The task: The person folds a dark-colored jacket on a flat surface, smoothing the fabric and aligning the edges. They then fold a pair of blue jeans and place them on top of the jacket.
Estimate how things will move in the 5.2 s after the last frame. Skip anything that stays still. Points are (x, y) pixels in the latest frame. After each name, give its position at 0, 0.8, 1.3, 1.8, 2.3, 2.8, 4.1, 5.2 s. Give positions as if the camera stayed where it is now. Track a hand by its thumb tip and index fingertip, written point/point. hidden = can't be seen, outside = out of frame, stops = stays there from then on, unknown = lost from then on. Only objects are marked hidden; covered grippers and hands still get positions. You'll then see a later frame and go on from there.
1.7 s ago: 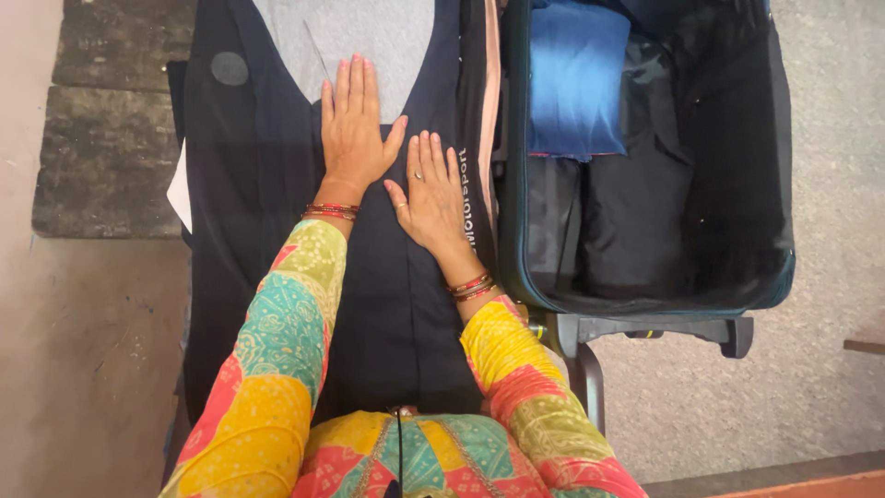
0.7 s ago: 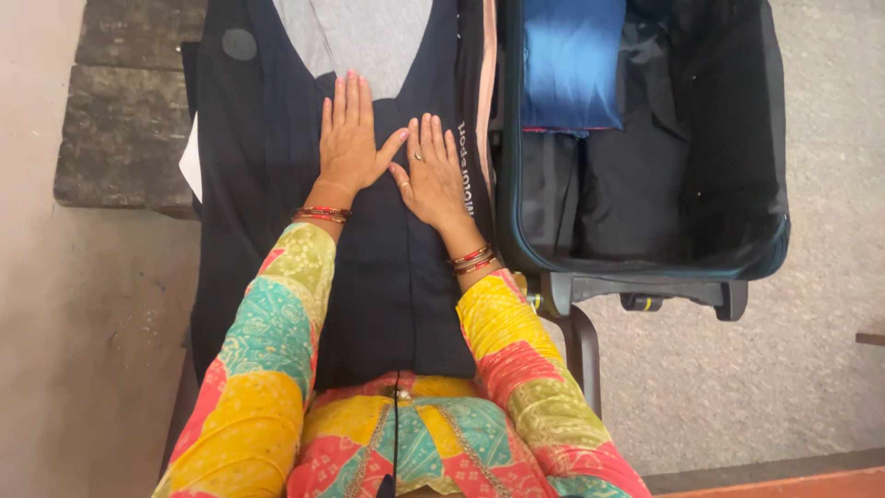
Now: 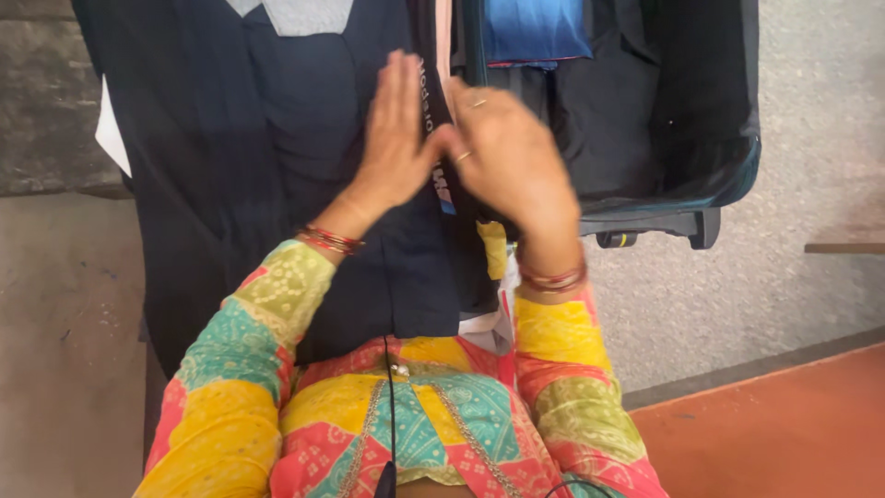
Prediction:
blue jeans with red side stripes: (536, 30) (536, 30) (536, 30) (536, 30) (536, 30) (536, 30) outside outside
black cloth garment: (608, 118) (611, 96) (599, 112) (558, 88) (561, 94) (600, 78) (586, 147) (586, 147)
left hand: (455, 127)/(411, 51) (512, 154)/(533, 130) (509, 156)/(530, 127) (509, 156)/(530, 107) (509, 157)/(528, 105) (506, 156)/(524, 104) (506, 164)/(529, 111) (493, 155)/(518, 111)
right hand: (445, 133)/(456, 84) (590, 137)/(604, 122) (669, 74)/(670, 79) (547, 115)/(560, 98) (535, 161)/(522, 97) (648, 58)/(640, 66) (500, 72)/(493, 44) outside

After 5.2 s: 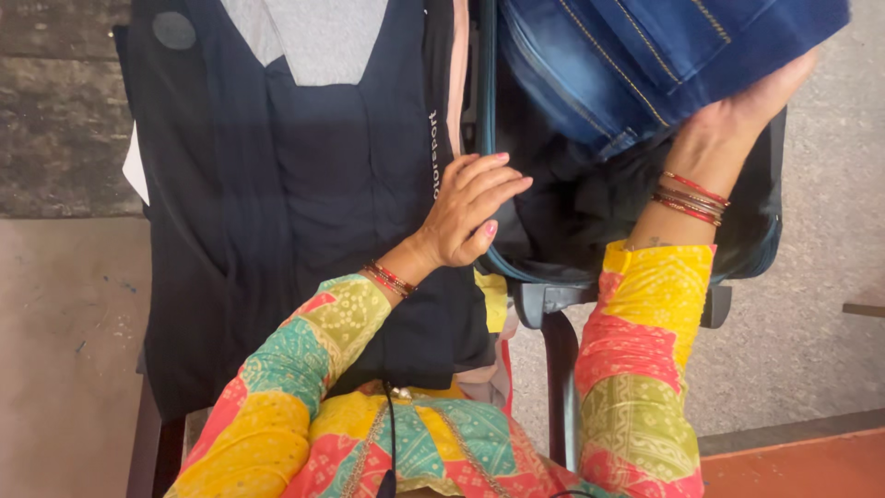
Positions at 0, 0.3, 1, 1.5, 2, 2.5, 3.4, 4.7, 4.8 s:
blue jeans with red side stripes: (657, 58) (646, 92) (422, 236) (355, 333) outside (316, 274) (318, 298) (312, 359) (308, 342)
left hand: (496, 223)/(523, 180) (496, 233)/(524, 192) (439, 253)/(445, 218) (443, 273)/(432, 224) (371, 353)/(303, 284) (377, 238)/(338, 178) (277, 183)/(255, 169) (232, 162)/(242, 122) (275, 154)/(255, 106)
right hand: (812, 16)/outside (809, 9)/outside (445, 306)/(432, 271) (514, 279)/(487, 222) (441, 310)/(422, 277) (397, 247)/(397, 237) (378, 266)/(383, 234) (396, 311)/(402, 266) (392, 306)/(404, 263)

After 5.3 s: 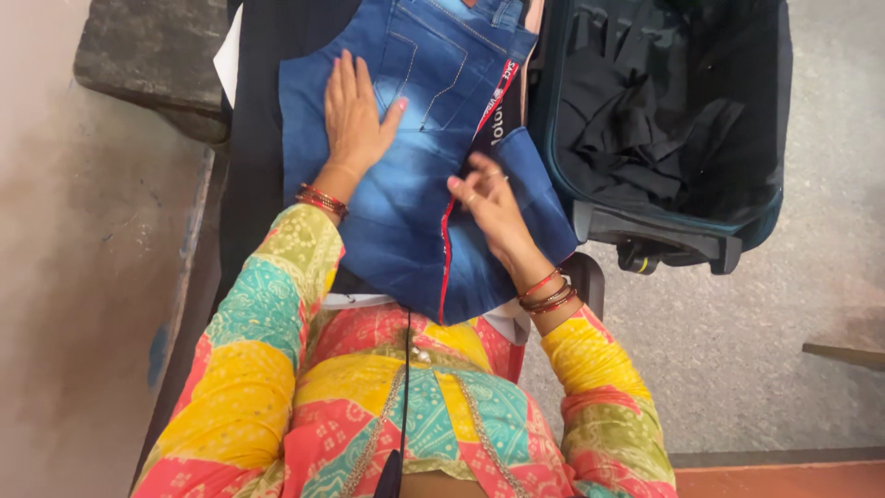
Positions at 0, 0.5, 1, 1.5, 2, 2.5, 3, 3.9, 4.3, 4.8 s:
blue jeans with red side stripes: (412, 166) (407, 162) (411, 160) (439, 94) (422, 84) (415, 90) (409, 82) (406, 95) (417, 98) (426, 78)
left hand: (403, 101)/(355, 58) (372, 66)/(332, 32) (400, 62)/(387, 52) outside (413, 18)/outside (394, 30)/outside outside (438, 16)/(428, 4) (416, 18)/(407, 19) outside
right hand: (453, 179)/(466, 155) (459, 116)/(489, 111) (449, 120)/(464, 91) outside (444, 63)/(474, 22) (450, 66)/(494, 33) (449, 57)/(498, 36) (440, 68)/(442, 49) (464, 53)/(473, 37) (467, 33)/(496, 11)

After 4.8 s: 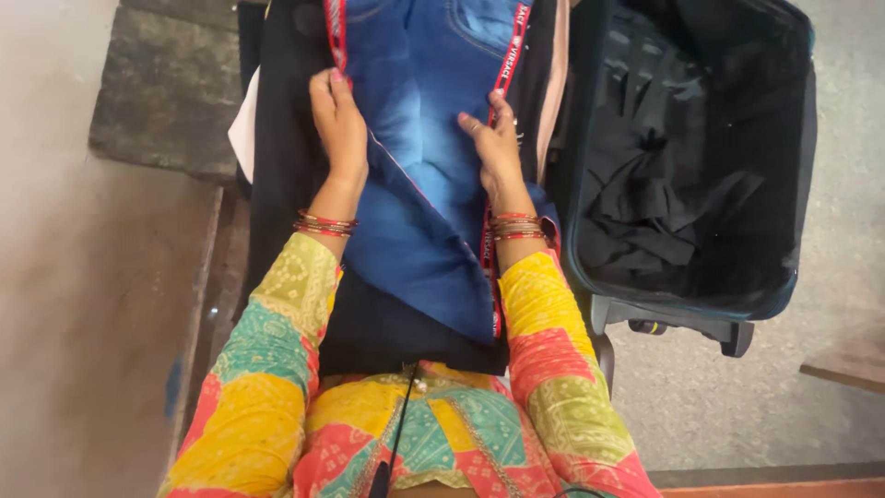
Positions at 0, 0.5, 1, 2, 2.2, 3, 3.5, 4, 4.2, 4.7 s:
blue jeans with red side stripes: (422, 159) (432, 149) (471, 77) (423, 159) (423, 181) (401, 221) (428, 220) (450, 199) (443, 191) (425, 196)
left hand: (335, 75)/(344, 76) (371, 71)/(358, 32) (371, 14)/outside (399, 183)/(344, 128) (401, 228)/(340, 180) (310, 212)/(330, 208) (296, 214)/(319, 203) (356, 218)/(344, 212) (326, 185)/(326, 203) (316, 201)/(228, 167)
right hand: (462, 116)/(492, 91) (507, 96)/(507, 21) (555, 39)/outside (445, 130)/(482, 82) (442, 183)/(465, 134) (446, 258)/(450, 219) (548, 235)/(574, 206) (484, 246)/(484, 232) (481, 248)/(485, 225) (502, 250)/(508, 203)

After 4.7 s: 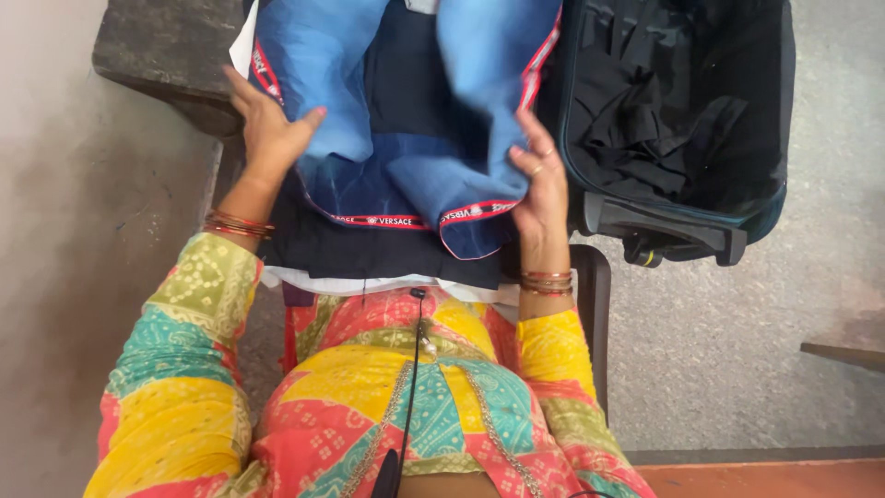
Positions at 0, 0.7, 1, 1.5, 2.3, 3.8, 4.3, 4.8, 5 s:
blue jeans with red side stripes: (436, 97) (443, 87) (448, 83) (432, 107) (410, 114) (418, 49) (390, 13) (390, 20) (373, 40)
left hand: (320, 101)/(229, 53) (497, 151)/(473, 147) (498, 161)/(498, 181) (429, 177)/(425, 159) (422, 115)/(392, 63) outside outside outside outside
right hand: (512, 154)/(520, 108) (527, 176)/(529, 115) (531, 184)/(536, 121) (554, 166)/(567, 122) (484, 226)/(478, 193) (460, 173)/(472, 147) (470, 167)/(478, 143) (462, 171)/(478, 138) (457, 184)/(473, 149)

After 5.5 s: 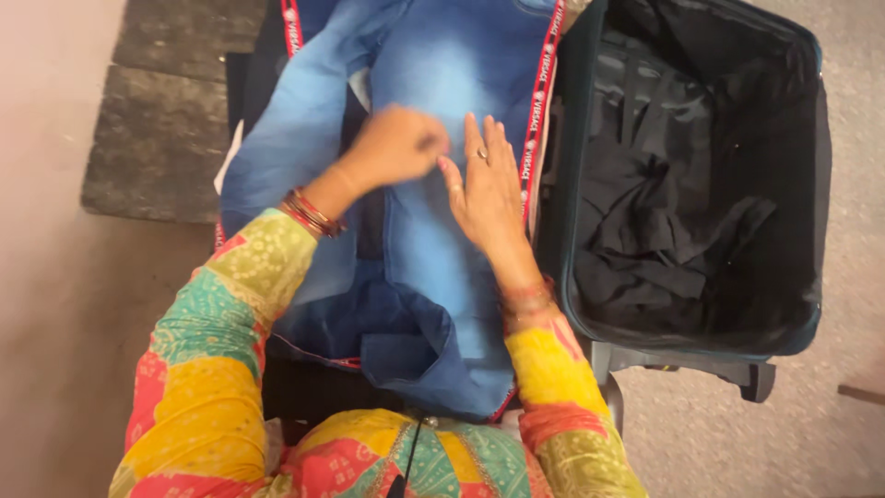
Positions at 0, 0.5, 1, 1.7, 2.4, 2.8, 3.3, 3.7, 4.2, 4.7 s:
blue jeans with red side stripes: (394, 194) (414, 158) (406, 151) (396, 194) (390, 229) (390, 234) (390, 236) (395, 230) (400, 250) (389, 243)
left hand: (438, 142)/(439, 134) outside (411, 38)/outside (427, 227)/(380, 153) (417, 313)/(402, 279) (435, 335)/(410, 319) (445, 344)/(408, 328) (422, 341)/(408, 319) (408, 255)/(402, 249) (427, 338)/(440, 318)
right hand: (446, 167)/(476, 122) (455, 158)/(482, 123) (455, 156)/(482, 122) (438, 200)/(463, 158) (459, 341)/(475, 292) (490, 351)/(540, 312) (484, 360)/(527, 308) (487, 347)/(520, 298) (537, 302)/(553, 251) (520, 357)/(523, 321)

